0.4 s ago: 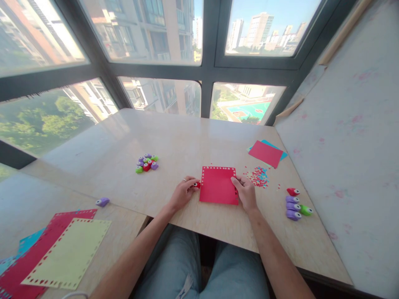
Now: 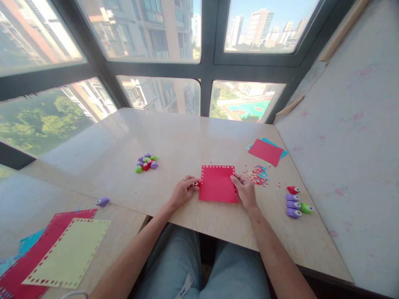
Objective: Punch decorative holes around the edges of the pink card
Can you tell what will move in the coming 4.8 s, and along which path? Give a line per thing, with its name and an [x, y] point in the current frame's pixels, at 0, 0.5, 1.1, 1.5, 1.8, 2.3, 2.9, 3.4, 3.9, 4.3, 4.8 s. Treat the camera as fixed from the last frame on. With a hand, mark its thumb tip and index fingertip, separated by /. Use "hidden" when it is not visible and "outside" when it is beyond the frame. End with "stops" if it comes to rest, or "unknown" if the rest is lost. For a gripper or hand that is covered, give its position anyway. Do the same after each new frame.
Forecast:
left hand: [197, 187]/[201, 181] [198, 186]/[201, 181] [199, 188]/[202, 182] [199, 187]/[202, 183] [198, 187]/[201, 183] [197, 186]/[200, 183] [200, 187]/[202, 183] [199, 185]/[199, 180] [191, 179]/[187, 189] [199, 181]/[193, 188] [200, 181]/[194, 186]
right hand: [232, 177]/[229, 177] [231, 176]/[229, 176] [231, 176]/[228, 176] [230, 176]/[228, 176] [229, 176]/[227, 177] [229, 176]/[226, 177] [227, 176]/[225, 178] [227, 175]/[226, 181] [224, 181]/[222, 179] [224, 178]/[221, 178] [224, 176]/[223, 180]

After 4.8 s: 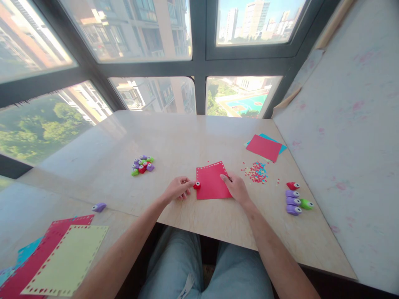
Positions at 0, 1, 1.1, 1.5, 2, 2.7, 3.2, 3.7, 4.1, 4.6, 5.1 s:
pink card with punched edges: [212, 180] [213, 180] [213, 180] [213, 180] [214, 180] [213, 181] [214, 181] [215, 181] [218, 179] [221, 175] [212, 181]
small red craft punch: [197, 185] [197, 185] [197, 185] [197, 185] [198, 185] [197, 185] [197, 186] [197, 185] [193, 180] [190, 177] [172, 176]
left hand: [197, 181]/[192, 187] [201, 181]/[192, 188] [201, 181]/[192, 189] [201, 181]/[194, 191] [201, 182]/[196, 190] [201, 182]/[195, 191] [201, 183]/[195, 192] [200, 181]/[193, 189] [186, 173]/[185, 183] [194, 177]/[192, 173] [178, 170]/[174, 172]
right hand: [222, 175]/[221, 179] [222, 175]/[224, 183] [222, 175]/[225, 183] [222, 175]/[226, 184] [222, 175]/[226, 184] [222, 175]/[225, 183] [222, 175]/[224, 182] [223, 175]/[224, 182] [229, 174]/[227, 179] [233, 172]/[236, 181] [223, 178]/[220, 179]

